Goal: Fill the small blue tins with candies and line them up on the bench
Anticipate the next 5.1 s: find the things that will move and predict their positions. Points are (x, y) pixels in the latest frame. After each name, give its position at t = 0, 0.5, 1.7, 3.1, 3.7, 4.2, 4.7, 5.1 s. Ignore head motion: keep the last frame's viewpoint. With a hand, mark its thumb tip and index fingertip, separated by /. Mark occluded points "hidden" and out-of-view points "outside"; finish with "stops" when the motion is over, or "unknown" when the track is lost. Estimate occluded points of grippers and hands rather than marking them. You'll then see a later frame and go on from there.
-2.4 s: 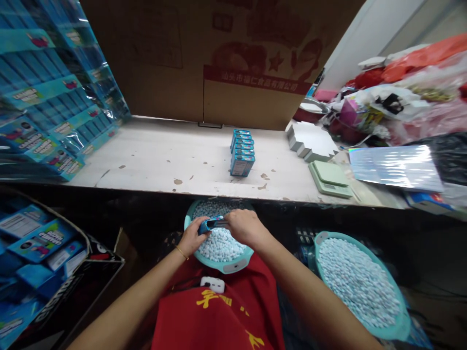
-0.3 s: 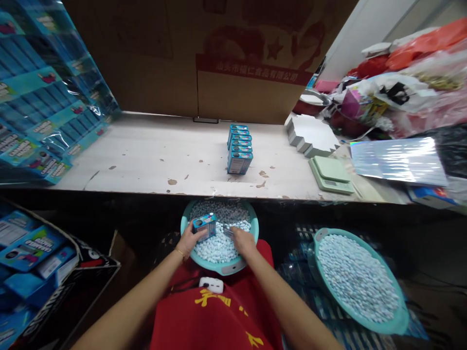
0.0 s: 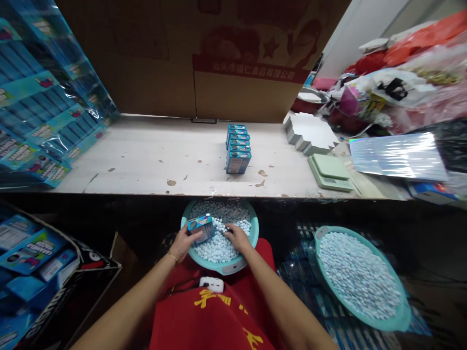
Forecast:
small blue candy tin: (201, 228) (200, 228) (190, 228) (215, 194) (240, 171) stops
small blue candy tin: hidden hidden hidden hidden hidden (0, 303) (33, 298) (177, 251)
narrow metal scoop: (225, 228) (222, 227) (222, 232) (248, 226) (235, 237) (228, 242) (221, 248) (243, 239)
left hand: (202, 231)/(201, 221) (202, 234)/(201, 221) (191, 233)/(190, 222) (216, 201)/(214, 191) (213, 189)/(203, 173) (26, 290)/outside (26, 307)/(22, 290) (177, 250)/(176, 237)
right hand: (226, 233)/(225, 226) (235, 235)/(230, 228) (226, 235)/(224, 231) (259, 235)/(254, 228) (242, 249)/(240, 241) unknown

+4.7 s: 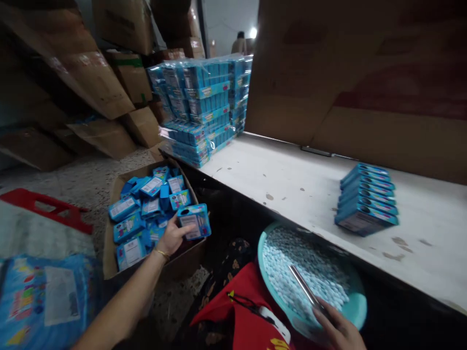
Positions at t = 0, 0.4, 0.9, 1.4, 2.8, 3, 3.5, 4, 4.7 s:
small blue candy tin: (194, 222) (271, 256) (293, 265) (286, 247) (281, 233) (287, 239) (296, 251) (282, 237) (293, 248)
narrow metal scoop: (306, 288) (339, 301) (312, 276) (319, 267) (301, 262) (322, 267) (320, 260) (306, 270) (320, 262)
left hand: (193, 224)/(191, 214) (274, 256)/(271, 243) (299, 257)/(292, 251) (288, 250)/(285, 237) (282, 240)/(277, 226) (288, 246)/(286, 234) (295, 257)/(301, 246) (283, 244)/(280, 231) (294, 254)/(297, 242)
right hand: (317, 308)/(312, 298) (357, 323)/(348, 311) (312, 280)/(308, 270) (333, 286)/(326, 273) (315, 280)/(311, 269) (339, 287)/(331, 274) (341, 274)/(334, 272) (310, 278)/(305, 270) (338, 275)/(330, 266)

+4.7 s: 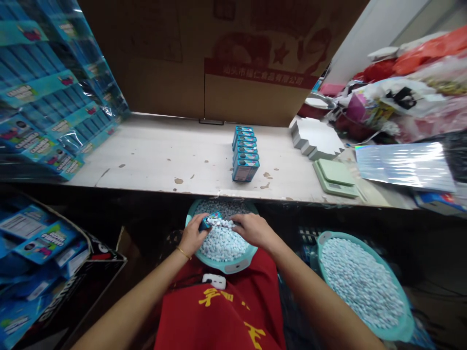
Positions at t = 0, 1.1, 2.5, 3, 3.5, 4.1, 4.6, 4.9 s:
small blue candy tin: (207, 223) (193, 215) (193, 223) (207, 227) (233, 191) (247, 180) stops
small blue candy tin: (44, 242) (44, 242) (44, 242) (44, 242) (44, 242) (44, 242) (44, 242) (37, 260)
narrow metal scoop: (223, 224) (220, 228) (233, 237) (221, 230) (251, 225) (231, 242) (214, 249) (221, 254)
left hand: (208, 227)/(209, 215) (195, 223)/(190, 211) (193, 231)/(191, 219) (205, 232)/(206, 220) (232, 198)/(230, 186) (137, 211)/(127, 200) (61, 251)/(37, 234) (29, 256)/(23, 247)
right hand: (234, 227)/(231, 222) (231, 235)/(228, 228) (237, 239)/(234, 235) (230, 234)/(229, 232) (264, 235)/(259, 227) (239, 253)/(237, 245) (221, 257)/(221, 250) (229, 261)/(227, 255)

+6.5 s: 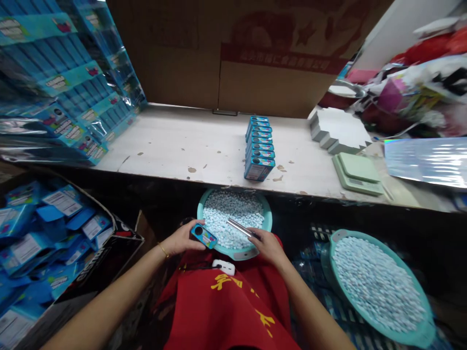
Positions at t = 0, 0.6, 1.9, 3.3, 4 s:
small blue candy tin: (204, 236) (196, 217) (207, 210) (220, 214) (209, 209)
narrow metal scoop: (241, 228) (235, 223) (240, 217) (231, 214) (240, 217)
left hand: (204, 244)/(206, 223) (197, 219)/(195, 211) (209, 214)/(205, 205) (218, 218)/(219, 208) (211, 215)/(207, 205)
right hand: (253, 237)/(248, 230) (235, 224)/(233, 219) (243, 222)/(241, 218) stops

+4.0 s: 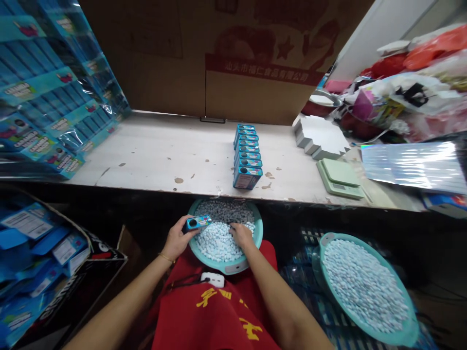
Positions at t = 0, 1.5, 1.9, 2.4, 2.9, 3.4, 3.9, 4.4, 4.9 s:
small blue candy tin: (197, 224) (190, 224) (200, 227) (203, 228) (189, 225) (199, 227) (200, 230) (199, 233) (202, 230)
narrow metal scoop: (231, 227) (224, 231) (220, 227) (228, 228) (226, 233) (220, 229) (226, 228) (225, 234) (223, 232)
left hand: (198, 229)/(195, 219) (191, 229)/(186, 219) (203, 231)/(201, 220) (200, 233)/(200, 221) (193, 231)/(188, 221) (201, 232)/(200, 220) (199, 235)/(198, 223) (202, 237)/(201, 224) (194, 236)/(205, 223)
right hand: (232, 230)/(231, 226) (226, 234)/(223, 228) (233, 234)/(228, 228) (241, 234)/(238, 230) (227, 236)/(225, 230) (231, 235)/(226, 229) (239, 234)/(236, 229) (240, 240)/(234, 232) (238, 240)/(232, 232)

